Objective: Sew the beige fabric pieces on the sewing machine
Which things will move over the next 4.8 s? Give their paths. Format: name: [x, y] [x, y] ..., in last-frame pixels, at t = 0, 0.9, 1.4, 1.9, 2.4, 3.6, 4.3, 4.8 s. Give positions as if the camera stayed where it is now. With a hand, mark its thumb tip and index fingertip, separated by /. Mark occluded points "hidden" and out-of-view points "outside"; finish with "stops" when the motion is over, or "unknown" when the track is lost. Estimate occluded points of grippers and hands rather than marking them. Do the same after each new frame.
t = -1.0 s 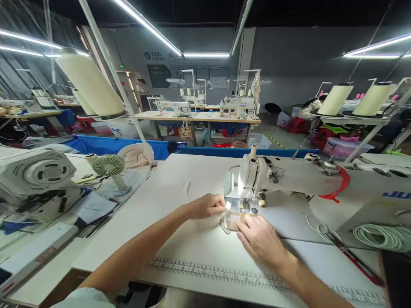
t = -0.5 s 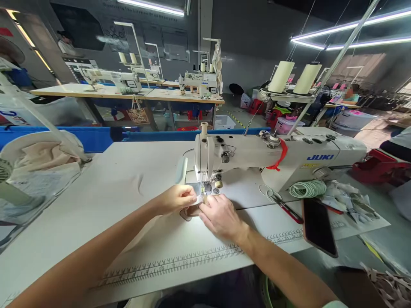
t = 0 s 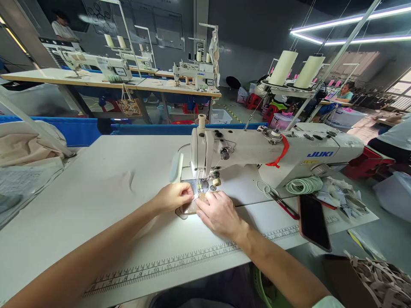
large sheer beige fabric piece: [157, 222] [159, 221] [160, 216] [158, 207] [161, 201] [157, 195] [173, 216] [118, 246]
left hand: [193, 197]/[188, 200] [193, 197]/[188, 200] [190, 201]/[195, 202] [192, 208]/[198, 206] [196, 200]/[197, 200] [193, 194]/[197, 193] [193, 211]/[183, 218] [149, 211]/[142, 219]
right hand: [196, 210]/[199, 205] [202, 205]/[202, 204] [198, 208]/[200, 209] [203, 202]/[201, 201] [212, 190]/[210, 194] [214, 182]/[217, 192] [190, 204]/[192, 197] [198, 199]/[197, 203]

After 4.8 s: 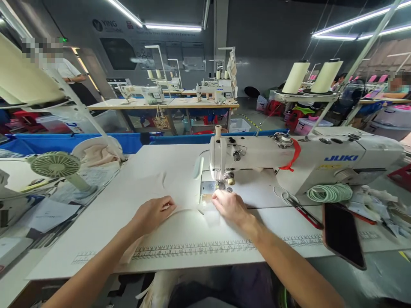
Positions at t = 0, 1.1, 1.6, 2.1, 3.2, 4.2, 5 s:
large sheer beige fabric piece: [154, 228] [145, 226] [161, 201] [163, 200] [161, 199] stops
small sheer beige fabric piece: [161, 180] [207, 203] [209, 206] hidden hidden hidden hidden
left hand: [176, 204]/[171, 211] [175, 197]/[172, 206] [214, 193]/[211, 197] [212, 194]/[208, 196] [210, 201]/[217, 201] [211, 200]/[215, 200] [211, 196]/[215, 195]
right hand: [216, 198]/[214, 202] [225, 205]/[216, 205] [222, 210]/[215, 207] [227, 206]/[220, 205] [222, 205]/[218, 202] [231, 193]/[226, 194] [227, 184]/[229, 192]

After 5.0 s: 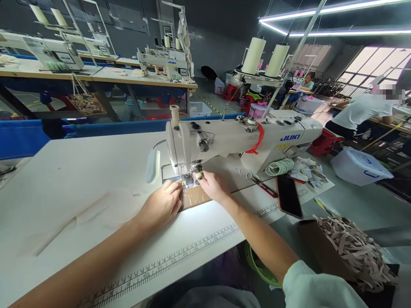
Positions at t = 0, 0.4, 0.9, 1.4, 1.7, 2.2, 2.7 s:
large sheer beige fabric piece: [96, 218] [102, 215] outside [139, 305] [141, 307] outside outside
left hand: [178, 195]/[183, 191] [158, 181]/[157, 181] outside [115, 307]/outside outside/[131, 295] outside outside
right hand: [195, 176]/[198, 184] [187, 194]/[187, 196] outside [188, 256]/[191, 258] [181, 271]/[181, 264] outside/[130, 302] outside

